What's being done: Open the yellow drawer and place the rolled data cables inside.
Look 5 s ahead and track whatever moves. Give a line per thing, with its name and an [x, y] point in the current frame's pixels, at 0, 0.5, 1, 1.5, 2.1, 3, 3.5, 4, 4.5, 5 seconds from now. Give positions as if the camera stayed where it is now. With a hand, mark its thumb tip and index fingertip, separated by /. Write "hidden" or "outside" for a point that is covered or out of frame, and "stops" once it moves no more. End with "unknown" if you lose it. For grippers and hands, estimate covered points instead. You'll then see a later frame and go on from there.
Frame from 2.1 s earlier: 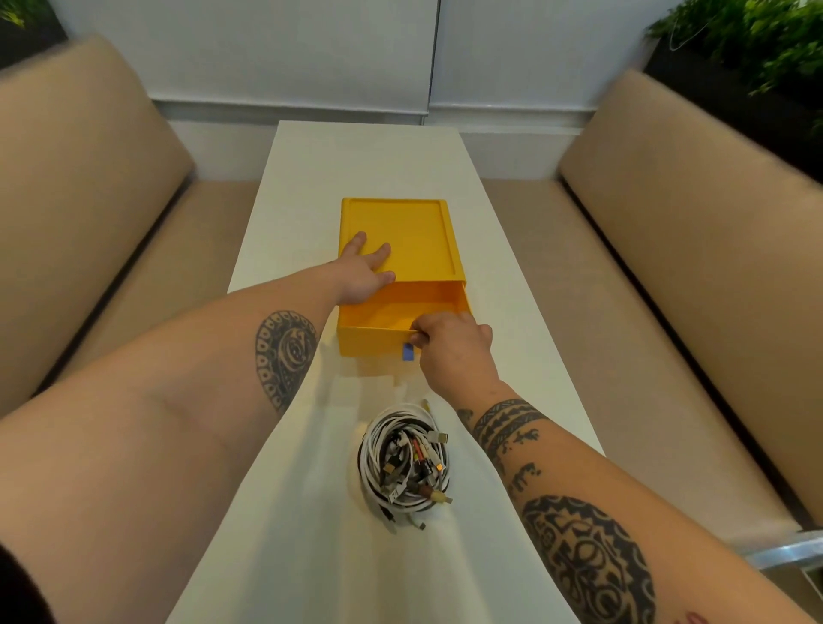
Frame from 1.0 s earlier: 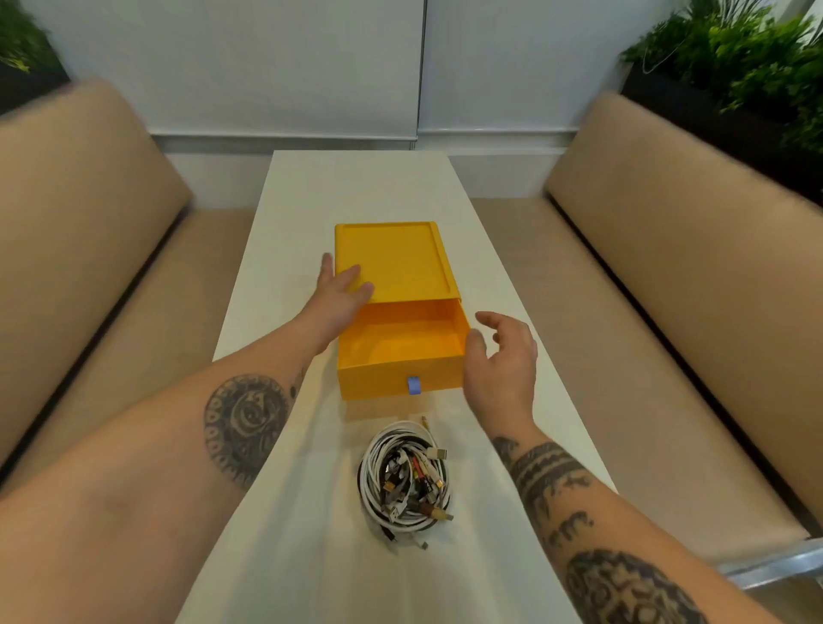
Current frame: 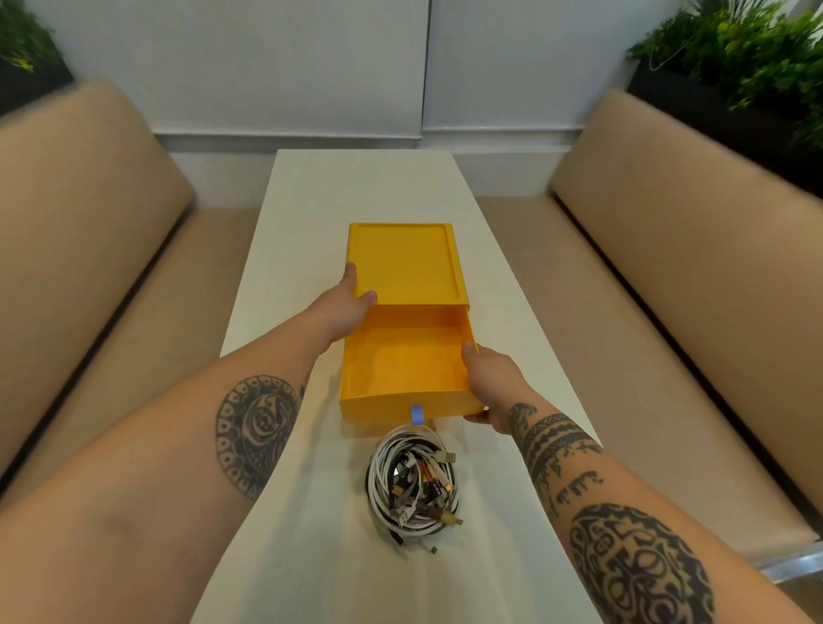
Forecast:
coiled bundle of data cables: [413, 484] [413, 484] [413, 484] [413, 487] [402, 491] [337, 502] [379, 356] [387, 327] [414, 329] [408, 345]
left hand: [371, 290]/[348, 261] [376, 288]/[348, 262] [301, 396]/[313, 414] [406, 446]/[382, 473] [377, 468]/[387, 482] [282, 484]/[353, 476] [298, 325]/[356, 347] [373, 325]/[372, 315] [358, 274]/[365, 296] [370, 283]/[365, 271]
right hand: [469, 342]/[460, 352] [483, 323]/[459, 355] [512, 412]/[499, 426] [447, 420]/[434, 466] [426, 438]/[433, 462] [382, 454]/[345, 462] [425, 329]/[391, 339] [435, 309]/[401, 321] [450, 318]/[426, 325] [439, 339]/[416, 343]

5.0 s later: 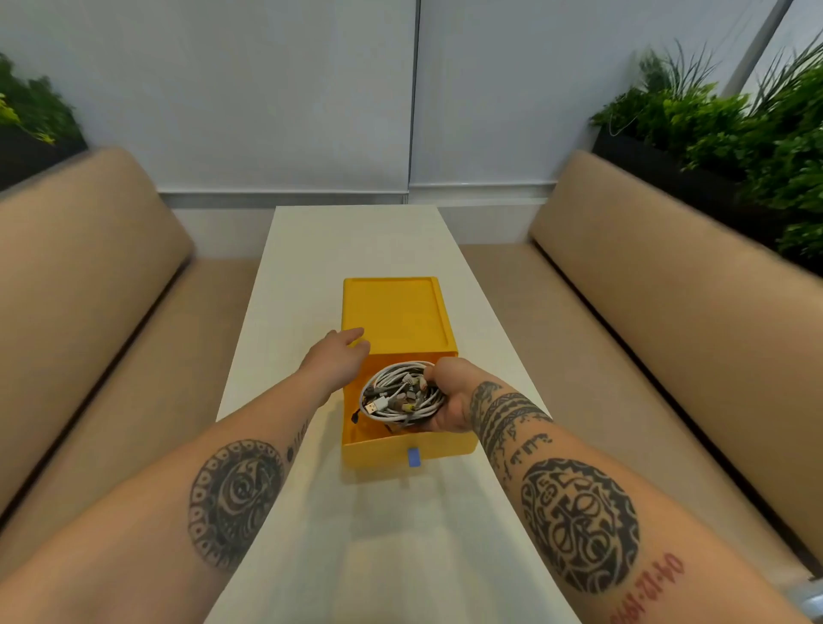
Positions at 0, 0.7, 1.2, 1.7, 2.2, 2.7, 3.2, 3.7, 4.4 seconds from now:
coiled bundle of data cables: [401, 394] [403, 395] [400, 396] [394, 394] [392, 392] [393, 381] [396, 386] [390, 379] [396, 361]
left hand: [365, 336]/[361, 324] [364, 337]/[356, 320] [365, 337]/[356, 322] [367, 337]/[356, 323] [367, 337]/[356, 322] [368, 338]/[355, 322] [368, 338]/[356, 322] [369, 339]/[356, 322] [351, 342]/[351, 339]
right hand: [430, 387]/[409, 391] [409, 378]/[427, 376] [428, 427]/[391, 400] [403, 421]/[385, 382] [378, 431]/[393, 399] [381, 407]/[387, 387] [430, 421]/[407, 374] [410, 415]/[399, 369] [438, 450]/[436, 342]

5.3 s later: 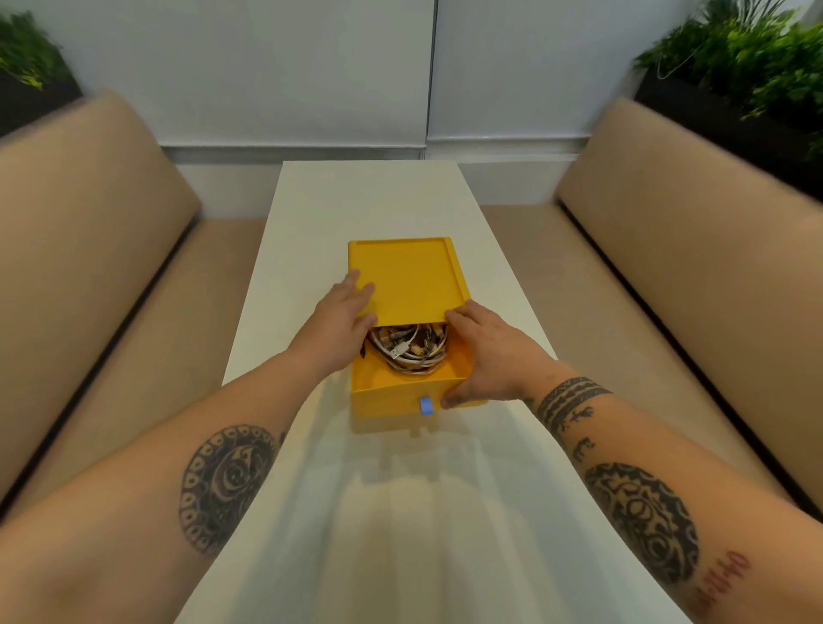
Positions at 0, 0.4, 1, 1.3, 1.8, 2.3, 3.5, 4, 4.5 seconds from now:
yellow drawer with blue pull tab: [414, 371] [418, 369] [415, 361] [417, 362] [418, 362] [413, 351] [412, 338] stops
left hand: [375, 310]/[369, 283] [385, 411]/[380, 310] [384, 399]/[381, 315] [361, 413]/[372, 308] [371, 399]/[363, 303] [371, 373]/[364, 306] [370, 350]/[362, 314] [375, 338]/[360, 327] [385, 357]/[375, 304]
right hand: [439, 404]/[446, 307] [438, 401]/[444, 310] [437, 392]/[442, 320] [458, 398]/[455, 300] [459, 390]/[455, 309] [452, 371]/[454, 312] [455, 333]/[468, 297] [453, 326]/[471, 311] [460, 402]/[488, 346]

